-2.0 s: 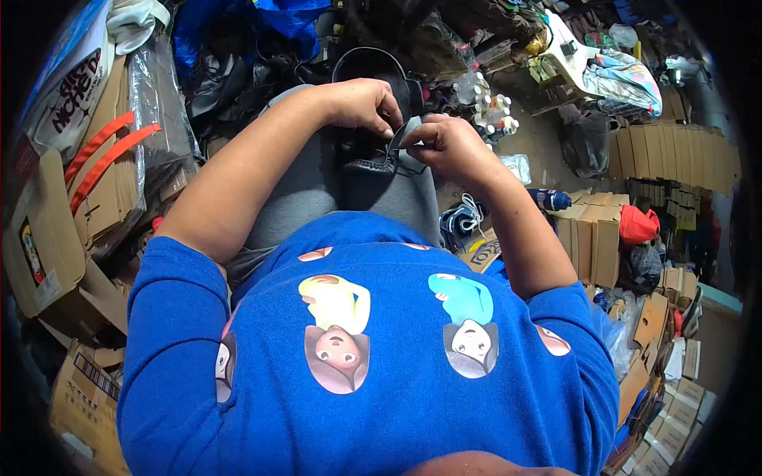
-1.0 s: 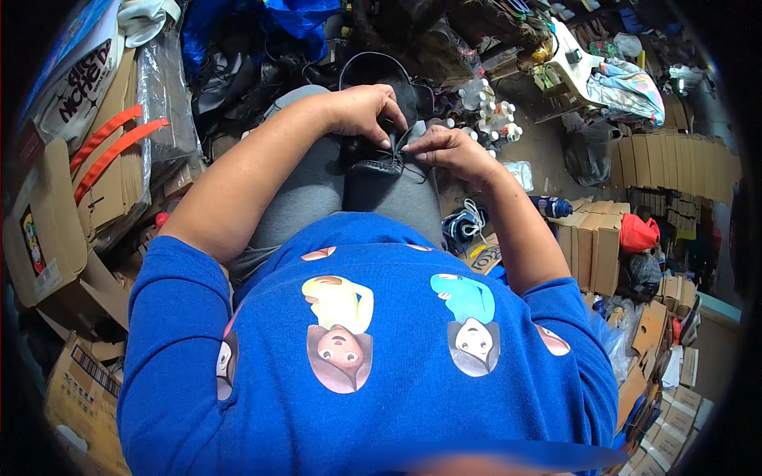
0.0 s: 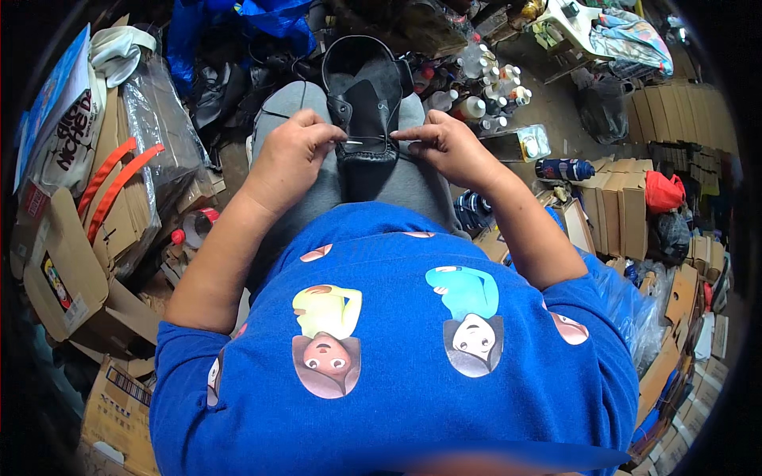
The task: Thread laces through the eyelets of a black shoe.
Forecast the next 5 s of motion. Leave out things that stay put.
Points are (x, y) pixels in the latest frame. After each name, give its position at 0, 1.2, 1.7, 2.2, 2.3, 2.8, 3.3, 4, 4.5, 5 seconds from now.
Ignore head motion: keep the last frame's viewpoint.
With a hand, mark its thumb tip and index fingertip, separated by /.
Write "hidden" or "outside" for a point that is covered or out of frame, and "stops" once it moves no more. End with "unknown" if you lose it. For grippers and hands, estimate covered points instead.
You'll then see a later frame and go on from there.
thin black lace: (371, 138) (380, 139) (384, 139) (383, 139) (383, 139) (383, 141) (384, 136) (383, 140) (386, 130) (388, 129)
left hand: (330, 146)/(341, 140) (350, 141)/(361, 137) (357, 134)/(370, 130) (351, 137)/(369, 137) (350, 137)/(369, 137) (361, 146)/(370, 141) (364, 137)/(369, 131) (380, 145)/(372, 138) (352, 126)/(353, 122) (359, 133)/(362, 132)
right hand: (417, 153)/(395, 136) (422, 138)/(395, 133) (424, 143)/(392, 136) (424, 141)/(394, 135) (425, 142)/(395, 136) (417, 150)/(391, 137) (412, 138)/(392, 131) (390, 139)/(392, 134) (416, 146)/(419, 138) (418, 116)/(418, 108)

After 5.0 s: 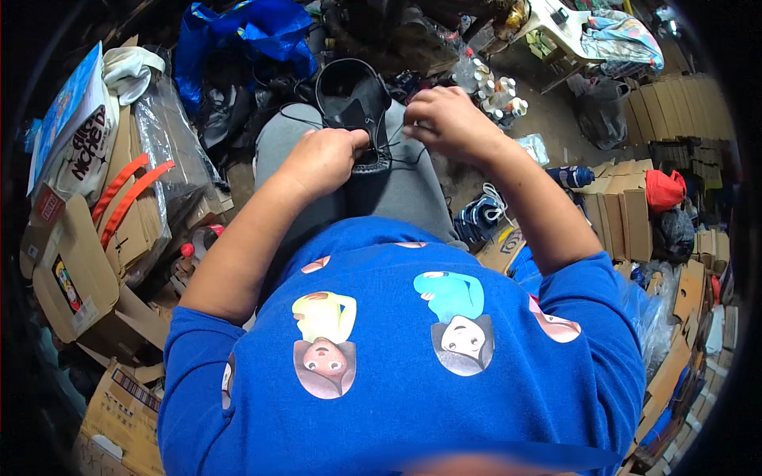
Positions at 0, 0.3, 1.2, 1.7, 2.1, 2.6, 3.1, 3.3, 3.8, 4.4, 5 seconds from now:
thin black lace: (382, 145) (373, 149) (362, 146) (384, 148) (385, 148) (383, 153) (376, 144) (376, 148) (364, 158) (363, 145) (396, 148)
left hand: (355, 150)/(358, 150) (342, 155)/(352, 155) (83, 188)/(87, 174) (358, 144)/(360, 117) (373, 149)/(371, 138) (367, 156)/(383, 145) (364, 146)/(375, 134) (364, 148)/(373, 132) (312, 190)/(311, 173) (246, 94)/(244, 130) (378, 124)/(360, 103)
right hand: (410, 131)/(410, 123) (411, 149)/(407, 146) (501, 153)/(500, 149) (419, 140)/(411, 131) (399, 153)/(392, 148) (410, 157)/(391, 150) (391, 154)/(390, 154) (393, 154)/(390, 153) (433, 139)/(428, 146) (455, 169)/(470, 176) (495, 137)/(480, 138)

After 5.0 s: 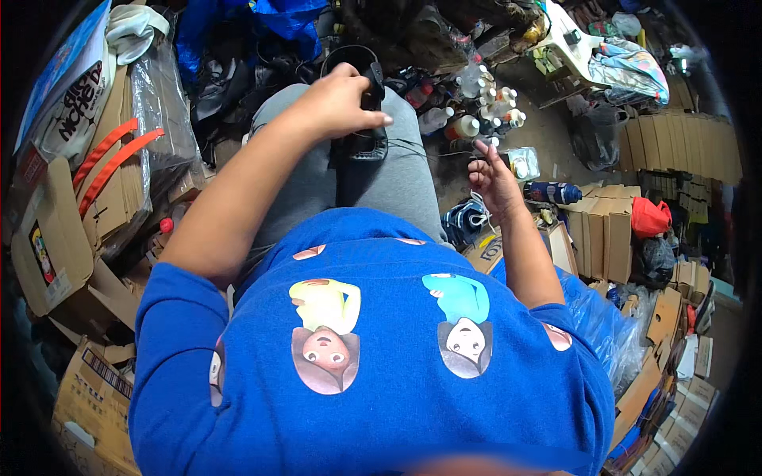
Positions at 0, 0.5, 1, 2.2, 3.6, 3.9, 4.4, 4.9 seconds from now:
thin black lace: (393, 143) (383, 135) (391, 151) (386, 139) (371, 135) (366, 136) (373, 138) (373, 138)
left hand: (382, 116)/(366, 92) (386, 128)/(384, 116) (380, 126)/(380, 114) (380, 125)/(391, 120) (305, 98)/(330, 89) (323, 140)/(339, 134) (339, 141)/(354, 135) (335, 140)/(353, 133)
right hand: (495, 146)/(478, 144) (386, 148)/(397, 143) (431, 154)/(445, 165) (419, 143)/(400, 135) (405, 150)/(391, 136) (400, 161)/(386, 143) (413, 140)/(390, 135) (413, 144)/(390, 135)

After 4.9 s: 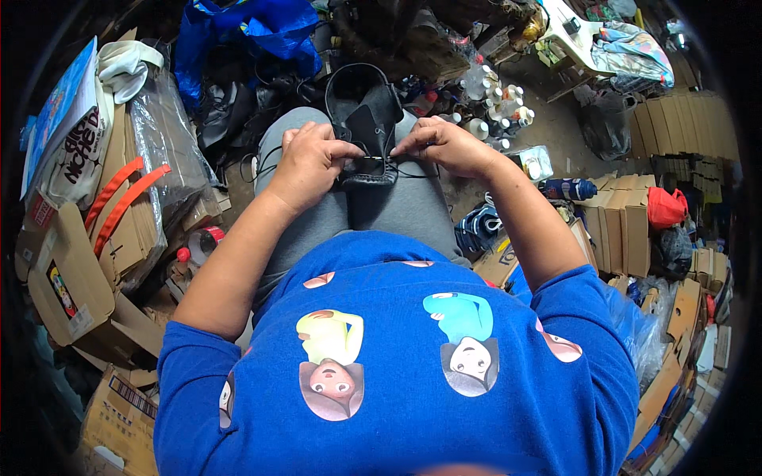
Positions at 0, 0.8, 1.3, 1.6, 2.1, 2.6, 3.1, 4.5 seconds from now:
black leather shoe: (364, 126) (362, 127) (356, 127) (346, 123) (334, 122) (311, 120) (323, 137) (322, 125)
thin black lace: (379, 158) (376, 161) (374, 161) (370, 155) (365, 146) (337, 148) (338, 164) (358, 148)
left hand: (340, 164)/(358, 155) (352, 174)/(359, 160) (363, 166)/(359, 158) (336, 161)/(336, 156) (340, 159)/(345, 153) (314, 158)/(326, 152) (196, 195)/(199, 194) (343, 155)/(343, 141)
right hand: (420, 160)/(396, 154) (405, 174)/(389, 158) (380, 160)/(384, 156) (394, 160)/(394, 151) (408, 106)/(408, 97) (369, 149)/(363, 146) (477, 92)/(469, 97) (377, 140)/(366, 133)

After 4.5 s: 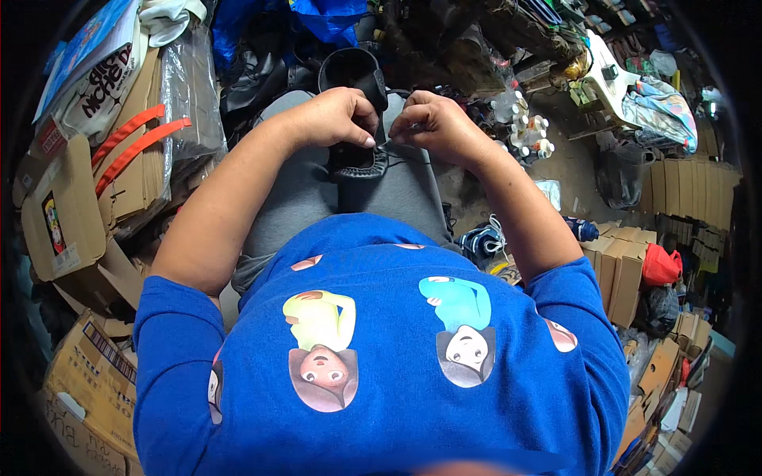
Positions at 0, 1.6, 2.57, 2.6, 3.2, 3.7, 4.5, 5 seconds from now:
thin black lace: (383, 144) (375, 153) (362, 148) (359, 145) (376, 153) (389, 154) (388, 144) (383, 140)
left hand: (368, 148)/(370, 134) (303, 184)/(311, 162) (221, 98)/(221, 137) (218, 98)/(215, 137) (368, 186)/(362, 158) (355, 163)/(358, 145) (377, 129)/(386, 122) (373, 134)/(383, 120)
right hand: (404, 140)/(395, 132) (530, 127)/(501, 115) (461, 167)/(473, 175) (467, 168)/(478, 176) (394, 139)/(404, 131) (446, 143)/(444, 146) (417, 151)/(402, 140) (399, 147)/(388, 135)

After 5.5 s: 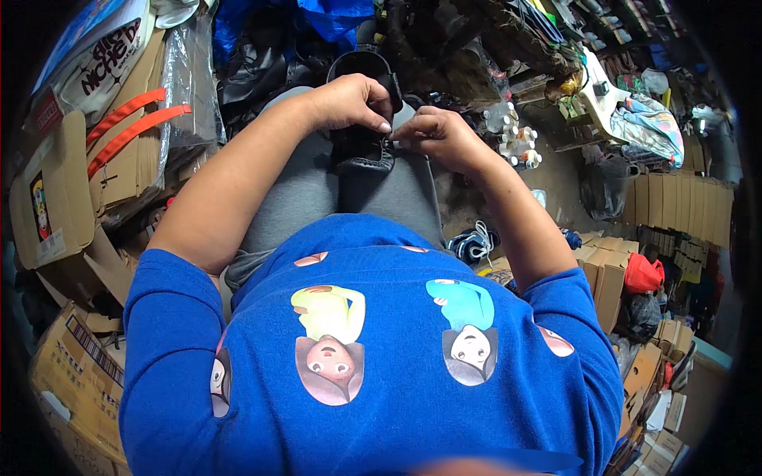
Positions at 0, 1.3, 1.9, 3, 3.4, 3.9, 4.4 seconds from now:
thin black lace: (388, 139) (360, 139) (352, 139) (373, 142) (372, 142) (379, 141) (378, 143)
left hand: (382, 132)/(385, 121) (283, 95)/(295, 87) (63, 103)/(70, 80) (342, 143)/(356, 136) (339, 142)/(352, 136) (356, 138)/(363, 132) (361, 150)/(355, 138)
right hand: (406, 143)/(395, 135) (408, 155)/(393, 142) (406, 165)/(389, 147) (419, 149)/(390, 138) (417, 146)/(390, 139) (410, 151)/(388, 137) (390, 147)/(382, 134)

